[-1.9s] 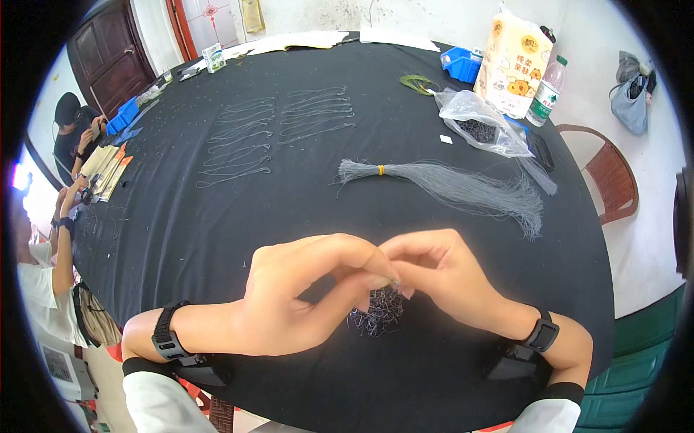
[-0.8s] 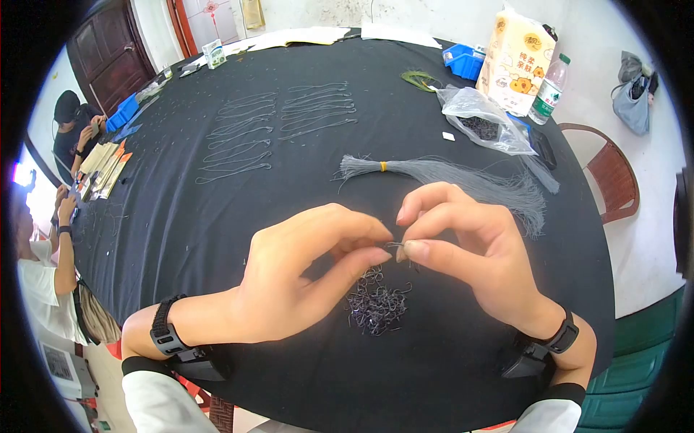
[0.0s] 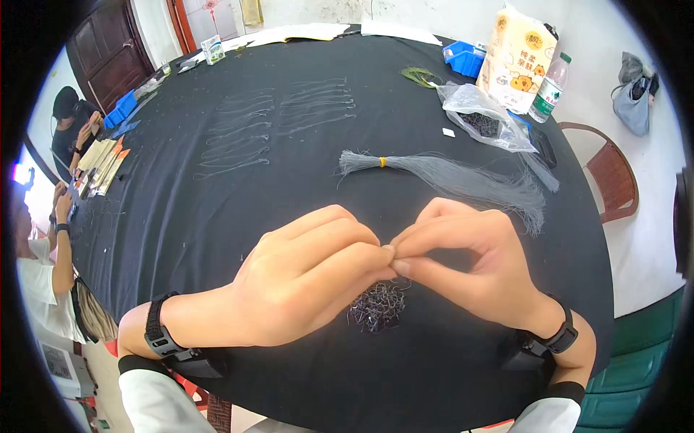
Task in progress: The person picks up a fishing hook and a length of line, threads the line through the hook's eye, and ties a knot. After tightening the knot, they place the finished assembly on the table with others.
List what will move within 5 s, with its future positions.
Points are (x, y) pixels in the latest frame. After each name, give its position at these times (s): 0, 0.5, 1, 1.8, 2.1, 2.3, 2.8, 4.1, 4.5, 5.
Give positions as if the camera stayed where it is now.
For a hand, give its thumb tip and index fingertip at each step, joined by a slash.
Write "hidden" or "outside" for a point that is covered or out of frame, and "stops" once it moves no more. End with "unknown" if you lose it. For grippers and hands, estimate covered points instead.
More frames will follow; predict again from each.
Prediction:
small metal fishing hook: (393, 258) (392, 265) (365, 243) (362, 253) (361, 251) (361, 255) (363, 277) (362, 292) stops
length of gray fishing line: (403, 276) (400, 277) (414, 230) (451, 232) (437, 242) (429, 256) (367, 280) (364, 294) stops
left hand: (382, 278)/(385, 252) (374, 274)/(378, 262) (348, 242)/(348, 244) (347, 254)/(347, 256) (344, 251)/(347, 253) (343, 255)/(349, 259) (337, 279)/(350, 269) (347, 296)/(353, 286) (344, 286)/(349, 281) (351, 292)/(350, 283)
right hand: (404, 266)/(397, 260) (405, 269)/(398, 259) (482, 216)/(483, 214) (561, 203)/(563, 203) (538, 231)/(539, 227) (501, 267)/(506, 261) (380, 285)/(371, 284) (374, 302)/(374, 291) (374, 296)/(372, 291) (372, 303)/(376, 298)

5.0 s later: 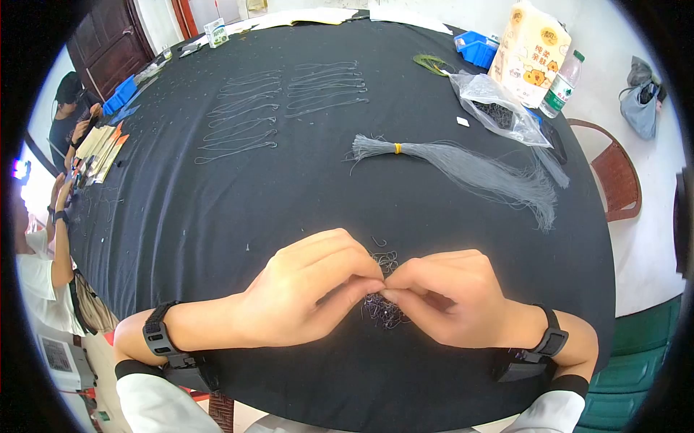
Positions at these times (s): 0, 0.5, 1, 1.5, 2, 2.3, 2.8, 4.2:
small metal fishing hook: (384, 286) (383, 284) (384, 285) (382, 279) (372, 249) (381, 248) (382, 247) hidden
length of gray fishing line: (386, 289) (385, 287) (387, 288) (387, 281) (437, 251) (457, 231) (409, 206) (205, 203)
left hand: (370, 286)/(371, 277) (367, 285)/(372, 279) (367, 287)/(372, 281) (362, 278)/(369, 272) (359, 246)/(362, 249) (367, 245)/(368, 251) (369, 246)/(373, 252) (173, 177)/(192, 171)
right hand: (392, 298)/(398, 293) (394, 292)/(402, 289) (394, 295)/(399, 290) (397, 289)/(394, 288) (496, 257)/(496, 261) (544, 209)/(526, 221) (479, 94)/(441, 122) (222, 228)/(228, 222)

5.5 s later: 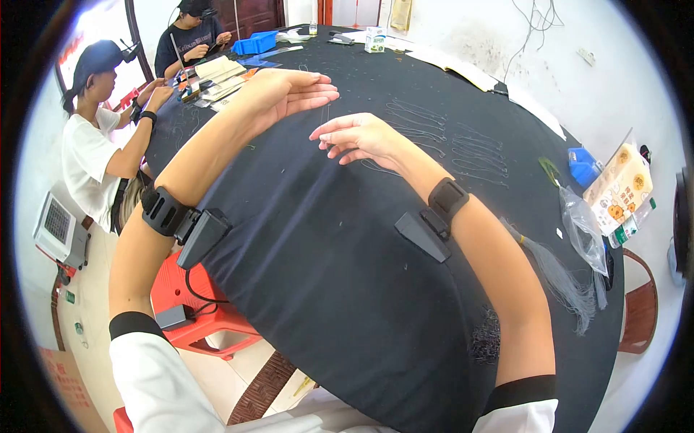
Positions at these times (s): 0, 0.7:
length of gray fishing line: (326, 119) (306, 131)
left hand: (315, 71)/(325, 80) (278, 90)/(288, 95)
right hand: (322, 138)/(314, 137) (321, 149)/(316, 154)

